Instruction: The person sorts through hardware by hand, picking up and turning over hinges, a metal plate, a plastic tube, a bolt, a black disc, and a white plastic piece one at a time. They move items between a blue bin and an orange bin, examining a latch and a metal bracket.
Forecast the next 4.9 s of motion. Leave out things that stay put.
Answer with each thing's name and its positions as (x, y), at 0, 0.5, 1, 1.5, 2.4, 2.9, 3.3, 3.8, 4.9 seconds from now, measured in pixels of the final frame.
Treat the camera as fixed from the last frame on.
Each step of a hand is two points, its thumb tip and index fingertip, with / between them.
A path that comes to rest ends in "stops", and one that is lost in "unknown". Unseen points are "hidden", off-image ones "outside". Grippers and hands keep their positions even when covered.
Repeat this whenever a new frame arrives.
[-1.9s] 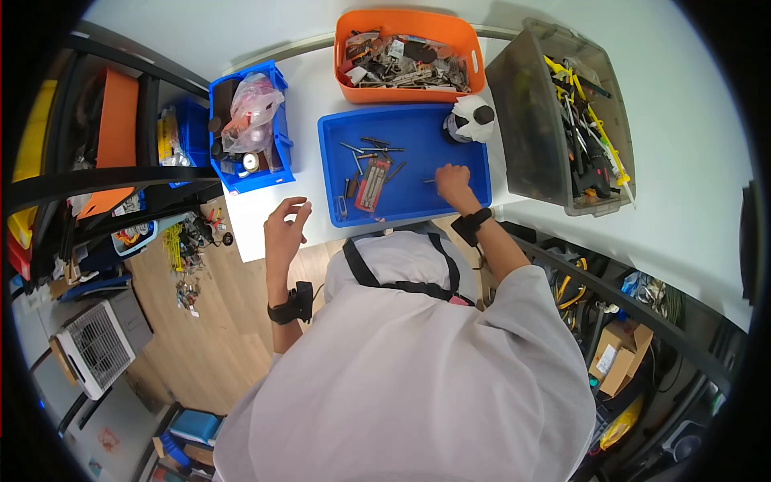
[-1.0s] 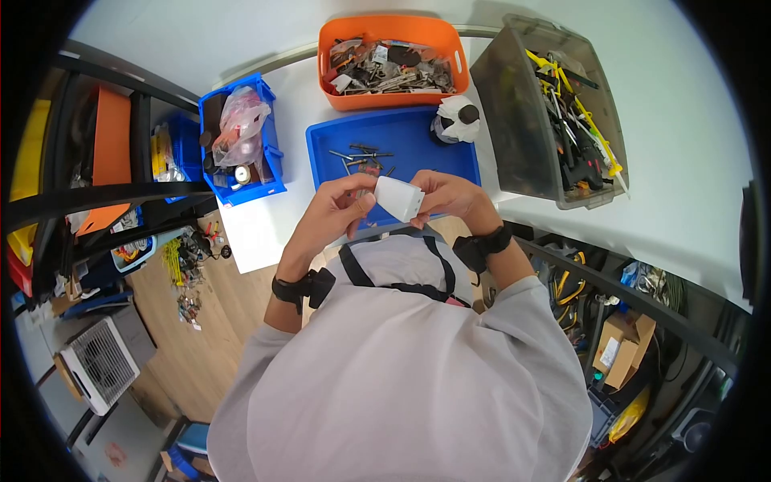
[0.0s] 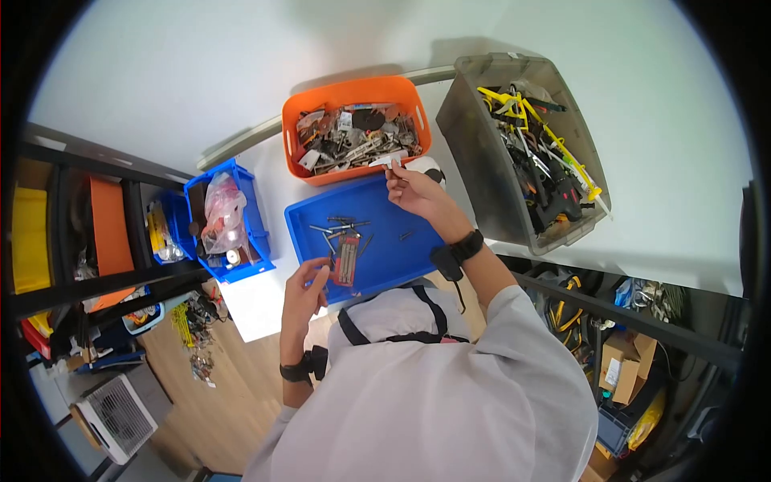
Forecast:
small white plastic packet: (390, 161) (381, 102) (386, 107) stops
metal bolt: (406, 236) (406, 236) (406, 236) (404, 237) (371, 248) (364, 239) (361, 236) (404, 144) hidden
left hand: (327, 268)/(328, 262) (326, 271)/(326, 266) (328, 264)/(329, 261) (328, 272)/(327, 269) (364, 260)/(361, 242) (351, 248)/(349, 240) (350, 249)/(345, 240) (310, 249)/(299, 231) (307, 266)/(302, 261)
right hand: (393, 160)/(387, 170) (391, 102)/(386, 100) (411, 214)/(410, 211) (414, 233)/(408, 223) (391, 248)/(392, 248) (389, 242)/(385, 242) (385, 233)/(383, 233) (418, 141)/(417, 151) (366, 192)/(360, 181)

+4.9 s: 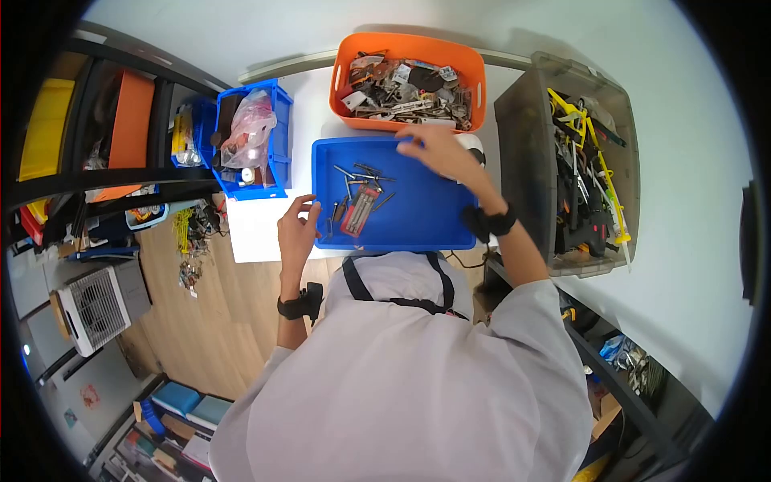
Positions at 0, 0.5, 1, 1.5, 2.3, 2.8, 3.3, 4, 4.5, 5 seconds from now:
silver bolt with wide head: (378, 177) (378, 177) (370, 191) (309, 247) (402, 170) hidden hidden hidden hidden hidden
left hand: (317, 205)/(314, 198) (303, 224)/(301, 218) (312, 226)/(309, 214) (323, 249)/(319, 231) (309, 245)/(282, 206) (315, 270)/(283, 243) (317, 282)/(290, 263) (279, 276)/(263, 256) (264, 278)/(253, 258) (263, 269)/(256, 253)
right hand: (402, 149)/(399, 136) (388, 184)/(392, 173) (377, 196)/(379, 193) (334, 245)/(333, 240) (412, 178)/(417, 173) (406, 110)/(416, 110) (388, 99)/(393, 84) (380, 203)/(385, 185) (394, 211)/(394, 203) (385, 205)/(390, 199)

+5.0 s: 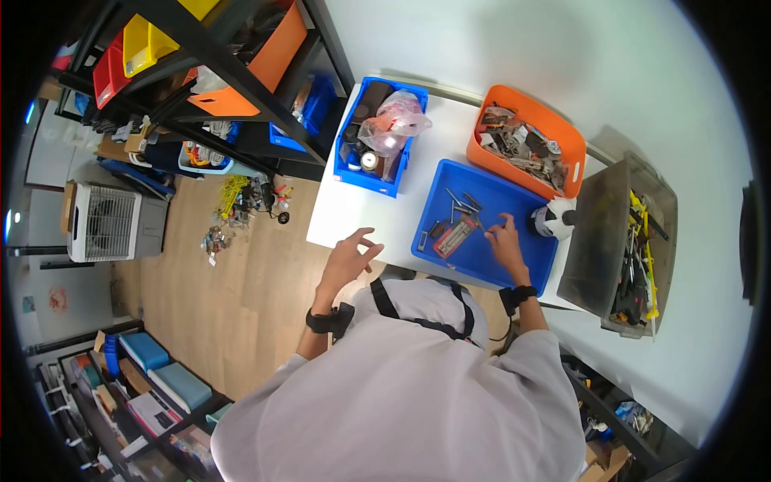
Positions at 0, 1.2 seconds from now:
thin metal rod: (493, 231) (446, 207)
left hand: (381, 247)/(371, 232) (431, 191)/(427, 194)
right hand: (486, 237)/(490, 233) (458, 226)/(446, 229)

